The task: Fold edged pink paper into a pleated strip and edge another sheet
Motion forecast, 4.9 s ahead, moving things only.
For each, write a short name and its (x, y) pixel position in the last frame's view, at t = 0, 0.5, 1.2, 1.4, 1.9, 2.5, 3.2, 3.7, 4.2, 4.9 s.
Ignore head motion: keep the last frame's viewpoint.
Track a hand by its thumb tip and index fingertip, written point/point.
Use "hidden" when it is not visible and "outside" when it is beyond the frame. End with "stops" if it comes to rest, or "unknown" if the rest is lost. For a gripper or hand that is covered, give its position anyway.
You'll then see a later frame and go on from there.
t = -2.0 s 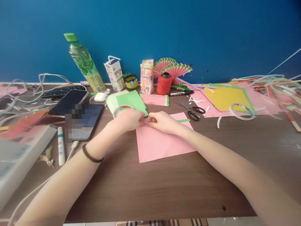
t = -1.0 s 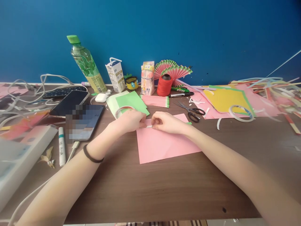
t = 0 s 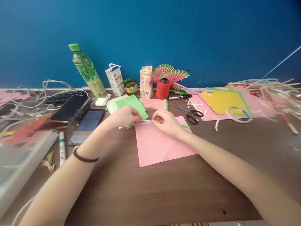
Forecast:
white double-sided tape roll: (123, 116) (123, 116) (123, 116) (123, 116) (123, 116) (123, 116) (123, 116) (123, 116) (132, 113) (148, 108)
narrow green paper strip: (186, 127) (186, 127) (186, 127) (186, 127) (186, 127) (186, 127) (186, 127) (154, 122) (152, 127) (161, 124)
short white tape piece: (146, 121) (147, 121) (148, 120) (148, 121) (148, 121) (147, 121) (148, 122) (147, 122) (142, 127) (142, 127)
left hand: (143, 118)/(139, 125) (146, 117)/(141, 123) (146, 121)/(145, 124) (147, 122)/(146, 124) (146, 121)/(147, 124) (144, 119)/(144, 123) (145, 123)/(147, 126) (144, 123)/(142, 127) unknown
right hand: (154, 121)/(155, 122) (153, 121)/(154, 122) (153, 122)/(150, 122) (152, 122)/(150, 123) (153, 122)/(150, 124) (154, 122)/(152, 125) (153, 123)/(151, 126) (155, 121)/(157, 124) (154, 127)/(155, 126) (161, 108)/(160, 98)

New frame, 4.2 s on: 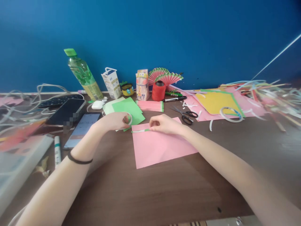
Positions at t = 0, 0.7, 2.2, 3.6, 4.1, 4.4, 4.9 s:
white double-sided tape roll: (127, 115) (142, 112) (146, 114) (141, 113) (140, 113) (142, 115) (143, 116)
black scissors: (185, 116) (185, 116) (185, 116) (182, 103) (183, 113) (183, 116) (180, 117)
narrow green paper strip: (148, 129) (157, 126) stops
right hand: (151, 129)/(151, 128) (156, 111)/(155, 101) (151, 112)/(151, 113) (183, 100)/(176, 99) (177, 116)/(169, 113) (176, 119)/(168, 117) (173, 120)/(166, 119)

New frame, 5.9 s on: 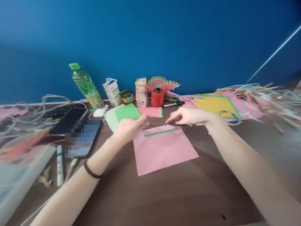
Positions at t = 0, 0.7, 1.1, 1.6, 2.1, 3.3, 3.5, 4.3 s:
white double-sided tape roll: (144, 124) (145, 124) (146, 126) (142, 122) (144, 116) (149, 118) (149, 119) (149, 121)
black scissors: (178, 124) (178, 124) (178, 125) (182, 118) (187, 118) stops
left hand: (146, 125)/(143, 125) (146, 126)/(144, 124) (145, 128)/(144, 126) (145, 124)/(143, 122) (146, 117)/(147, 111) (152, 119)/(147, 120) (151, 119)/(146, 121) (152, 125)/(150, 119)
right hand: (173, 126)/(165, 126) (173, 126)/(166, 126) (175, 127)/(167, 127) (179, 120)/(177, 121) (189, 119)/(185, 118) (155, 121)/(155, 121) stops

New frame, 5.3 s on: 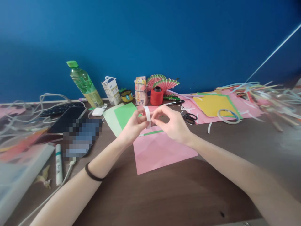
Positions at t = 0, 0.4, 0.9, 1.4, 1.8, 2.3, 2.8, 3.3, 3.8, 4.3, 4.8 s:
white double-sided tape roll: (146, 117) (145, 116) (144, 116) (145, 116) (144, 116) (146, 115) (150, 120) (153, 123) (154, 123) (135, 111) (121, 118)
left hand: (152, 122)/(149, 111) (151, 121)/(148, 109) (149, 120)/(146, 109) (151, 121)/(147, 106) (150, 120)/(146, 106) (152, 122)/(150, 107) (154, 122)/(158, 121) (153, 124)/(158, 124) (153, 123)/(158, 123) (136, 114)/(141, 113) (141, 120)/(141, 124)
right hand: (154, 120)/(155, 120) (154, 122)/(155, 122) (155, 124)/(154, 124) (154, 122)/(153, 122) (155, 125)/(153, 125) (157, 117)/(156, 116) (157, 116)/(157, 112) (159, 113)/(160, 108) (160, 111)/(161, 107) (158, 111)/(156, 109) (157, 113)/(156, 112)

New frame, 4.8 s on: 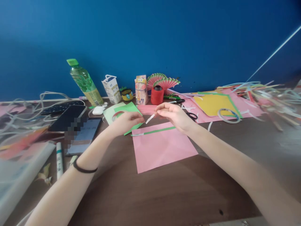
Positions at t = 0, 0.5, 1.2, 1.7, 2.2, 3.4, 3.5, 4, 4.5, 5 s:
short white tape piece: (150, 118) (151, 126) (160, 129) stops
left hand: (142, 119)/(142, 122) (148, 126)/(145, 130) (156, 128)/(154, 132) stops
right hand: (158, 112)/(156, 111) (157, 116)/(159, 119) (164, 128)/(168, 129) (164, 130)/(167, 131) (165, 130)/(168, 131) (164, 130)/(168, 131) (164, 130)/(168, 131) (164, 130)/(168, 130) stops

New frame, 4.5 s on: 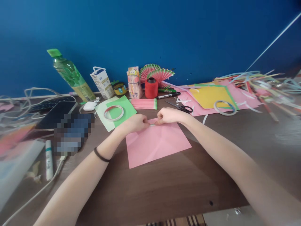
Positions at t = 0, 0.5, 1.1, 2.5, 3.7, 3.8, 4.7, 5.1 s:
white double-sided tape roll: (114, 113) (114, 113) (114, 113) (116, 113) (137, 105) (138, 106) (140, 112) (141, 112)
short white tape piece: (152, 125) (152, 125) (152, 125) (141, 131) stops
left hand: (148, 125)/(146, 128) (148, 125)/(144, 128) (148, 125)/(143, 128) (120, 107)/(118, 110) (142, 111)/(140, 111) (142, 111)/(141, 112) (141, 113)/(148, 112) (143, 111)/(147, 113)
right hand: (156, 125)/(163, 123) (156, 125)/(163, 123) (156, 125)/(163, 123) (156, 129)/(163, 126) (150, 112)/(145, 105) (149, 110)/(148, 106) (150, 105)/(152, 99) (148, 107)/(148, 105)

